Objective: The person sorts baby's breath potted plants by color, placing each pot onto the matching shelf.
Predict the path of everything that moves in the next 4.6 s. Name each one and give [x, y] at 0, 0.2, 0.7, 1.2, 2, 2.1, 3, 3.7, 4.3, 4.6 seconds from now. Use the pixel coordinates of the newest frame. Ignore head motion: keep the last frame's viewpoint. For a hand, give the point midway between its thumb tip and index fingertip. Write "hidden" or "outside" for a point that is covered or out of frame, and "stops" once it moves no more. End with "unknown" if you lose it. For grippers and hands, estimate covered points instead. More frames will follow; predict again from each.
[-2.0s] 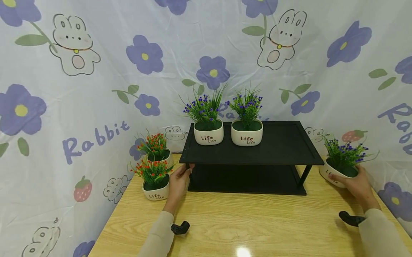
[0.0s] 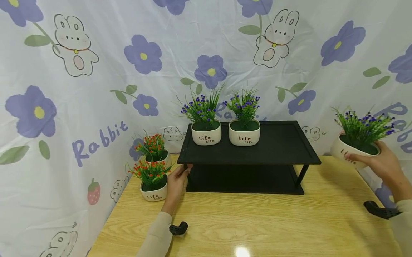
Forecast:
purple flowers in white pot: [357, 144] [359, 142] [357, 134] [348, 126] [318, 122] [314, 121] [290, 122] stops
right hand: [356, 145] [357, 143] [356, 136] [346, 127] [317, 123] [313, 122] [288, 123] [286, 127] [287, 126] [289, 123]

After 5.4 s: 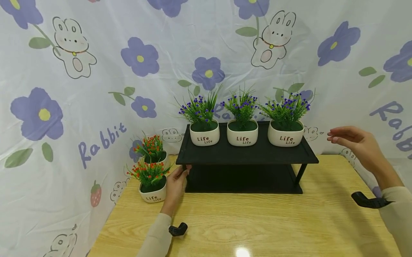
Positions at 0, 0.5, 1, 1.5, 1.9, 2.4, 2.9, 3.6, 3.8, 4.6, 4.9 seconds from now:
left hand: [182, 165] [182, 165] [183, 165] [183, 165] [183, 165] [183, 166] [181, 168] [166, 182] [155, 183] [129, 183] [137, 183]
right hand: [322, 136] [322, 160] [300, 165] [292, 166] stops

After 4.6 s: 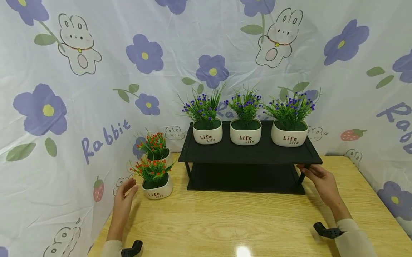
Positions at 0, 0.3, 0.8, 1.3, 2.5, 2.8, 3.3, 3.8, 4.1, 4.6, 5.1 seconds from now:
orange flowers in white pot: [156, 182] [156, 182] [156, 182] [156, 183] [166, 190] [172, 192] [183, 192] [198, 193] [208, 193] [225, 192] [243, 194]
left hand: [131, 180] [140, 180] [149, 180] [150, 183] [160, 189] [165, 190] [177, 189] [191, 190] [203, 189] [219, 189] [236, 191]

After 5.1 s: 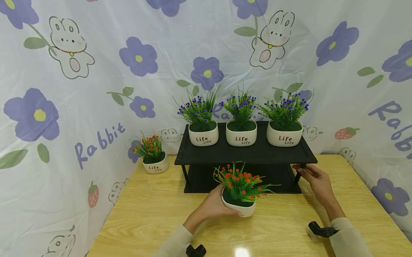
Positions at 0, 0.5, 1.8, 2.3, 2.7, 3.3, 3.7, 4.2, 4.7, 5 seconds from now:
orange flowers in white pot: [240, 196] [255, 197] [265, 190] [266, 184] [265, 179] [263, 172] [263, 170] stops
left hand: [233, 192] [247, 193] [257, 188] [258, 181] [258, 176] [255, 167] [254, 162] [257, 161] stops

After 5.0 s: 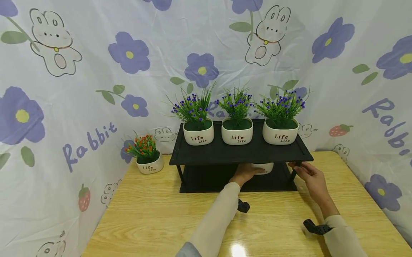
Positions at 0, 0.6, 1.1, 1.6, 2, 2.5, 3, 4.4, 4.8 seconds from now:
left hand: [253, 160] [246, 160] [230, 163] [218, 165] [213, 170] [200, 173] [178, 172] [137, 162] [139, 160]

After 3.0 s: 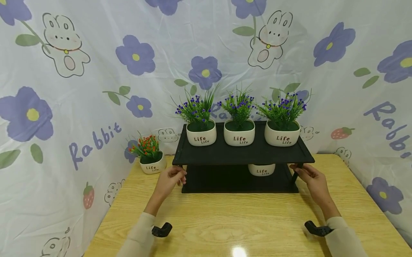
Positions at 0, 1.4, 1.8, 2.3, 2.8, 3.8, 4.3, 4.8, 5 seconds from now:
orange flowers in white pot: [151, 157] [151, 157] [151, 156] [153, 156] [158, 158] [159, 161] [157, 164] [155, 166] [153, 167]
left hand: [180, 172] [140, 161] [143, 160] [146, 161] [151, 162] [153, 162] [152, 164] [150, 167] [149, 168]

